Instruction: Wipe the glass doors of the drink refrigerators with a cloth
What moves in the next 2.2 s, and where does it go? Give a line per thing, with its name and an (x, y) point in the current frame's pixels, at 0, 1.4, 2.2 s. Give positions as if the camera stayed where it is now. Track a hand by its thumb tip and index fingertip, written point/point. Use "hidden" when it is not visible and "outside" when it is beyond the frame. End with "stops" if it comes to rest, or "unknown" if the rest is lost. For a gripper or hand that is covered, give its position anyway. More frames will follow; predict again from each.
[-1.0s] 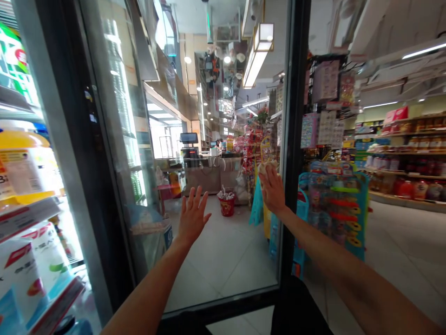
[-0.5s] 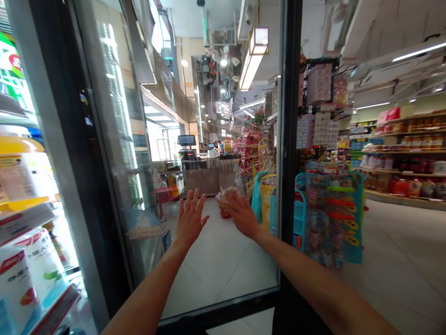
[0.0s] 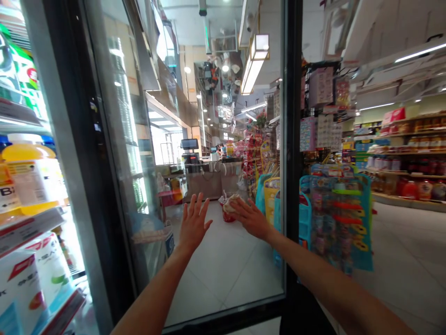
beige wiping cloth: (232, 204) (234, 185) (182, 187)
left hand: (209, 217)/(209, 199) (212, 213)/(211, 196) (187, 196)/(186, 181)
right hand: (245, 211)/(231, 206) (233, 202)/(225, 188) (241, 201)/(241, 185)

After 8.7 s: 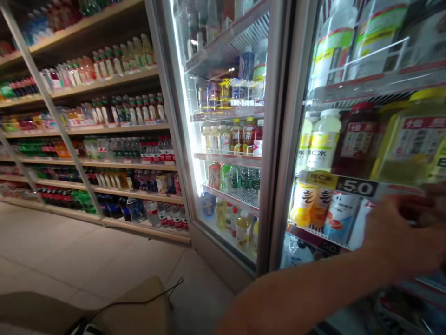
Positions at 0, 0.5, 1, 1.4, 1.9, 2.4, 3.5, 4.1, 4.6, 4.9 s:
beige wiping cloth: hidden hidden outside outside (362, 70) outside (349, 120) (373, 106) hidden hidden
left hand: outside/(432, 210) (369, 187)/(363, 152) (347, 165)/(354, 142) outside (398, 72)/(383, 39) outside (359, 135)/(378, 102) (364, 151)/(355, 104) (378, 143)/(383, 99) (377, 142)/(380, 100)

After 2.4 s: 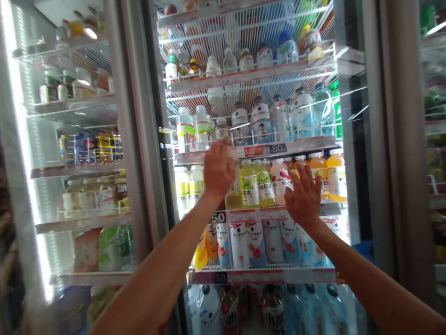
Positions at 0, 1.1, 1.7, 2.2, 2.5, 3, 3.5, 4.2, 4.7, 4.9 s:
beige wiping cloth: (226, 154) (186, 183) (196, 175) (314, 143) (373, 141) (309, 169) (261, 184) (252, 173) (193, 189) (206, 189)
left hand: (225, 163)/(223, 146) (195, 191)/(195, 174) (202, 200)/(185, 174) (205, 195)/(192, 174) (205, 194)/(191, 174) (206, 198)/(191, 178) (207, 212)/(194, 193) (204, 212)/(193, 196) (197, 195)/(193, 179) (208, 198)/(200, 180)
right hand: (286, 187)/(289, 168) (290, 190)/(291, 172) (195, 190)/(185, 178) (310, 157)/(314, 136) (336, 154)/(347, 133) (302, 187)/(308, 166) (266, 205)/(259, 189) (250, 193)/(250, 173) (258, 203)/(258, 185) (255, 203)/(254, 186)

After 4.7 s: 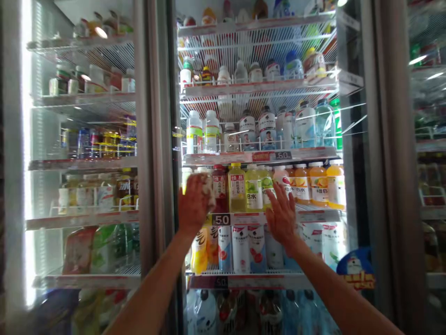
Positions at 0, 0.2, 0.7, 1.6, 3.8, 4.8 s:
beige wiping cloth: (204, 189) (217, 189) (246, 195) (220, 202) (253, 200) (350, 207)
left hand: (208, 195)/(205, 179) (219, 199)/(213, 181) (241, 210)/(247, 194) (220, 212)/(222, 196) (215, 230)/(202, 204) (232, 232)/(220, 212)
right hand: (267, 206)/(269, 188) (263, 206)/(265, 189) (263, 206)/(264, 189) (265, 207)/(265, 191) (241, 225)/(238, 215) (318, 226)/(324, 211)

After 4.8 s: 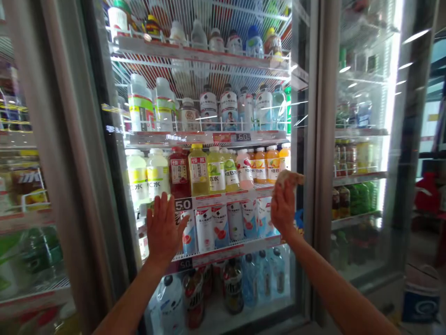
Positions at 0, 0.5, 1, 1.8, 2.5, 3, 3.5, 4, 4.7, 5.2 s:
beige wiping cloth: (289, 181) (289, 192) (245, 192) (144, 234) (231, 191) (246, 202) (261, 219) (257, 213) (254, 210) (244, 215)
left hand: (188, 216)/(172, 197) (187, 226)/(173, 207) (185, 230)/(171, 212) (128, 278)/(115, 257) (185, 253)/(186, 232) (208, 248)/(212, 231) (224, 241)/(228, 223) (221, 240)/(224, 221) (210, 233)/(208, 216) (199, 237)/(195, 219)
right hand: (266, 200)/(270, 186) (265, 210)/(275, 195) (236, 218)/(234, 200) (152, 267)/(134, 252) (223, 226)/(218, 210) (242, 234)/(236, 221) (256, 237)/(250, 222) (255, 232)/(251, 218) (249, 231)/(248, 215) (242, 234)/(235, 221)

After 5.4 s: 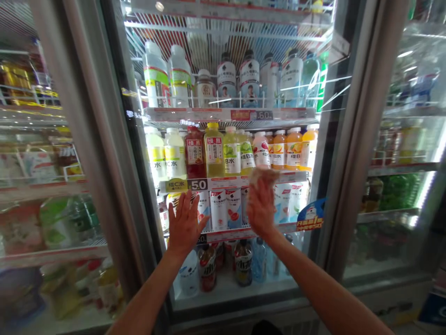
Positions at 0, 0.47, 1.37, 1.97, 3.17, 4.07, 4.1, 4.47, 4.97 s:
beige wiping cloth: (263, 179) (247, 180) (315, 113) (273, 59) (134, 38) (271, 73) (289, 61) (272, 81) (260, 49)
left hand: (206, 214)/(198, 196) (201, 193)/(189, 173) (187, 137)/(171, 116) (165, 101)/(141, 80) (114, 71)/(92, 31) (172, 90)/(154, 67) (172, 90)/(154, 67) (178, 96)/(158, 69) (175, 117)/(165, 94)
right hand: (254, 203)/(254, 187) (251, 196)/(246, 181) (291, 135)/(301, 110) (267, 87)/(264, 65) (149, 74)/(129, 50) (267, 94)/(260, 76) (279, 88)/(276, 71) (272, 99)/(264, 83) (243, 83)/(240, 60)

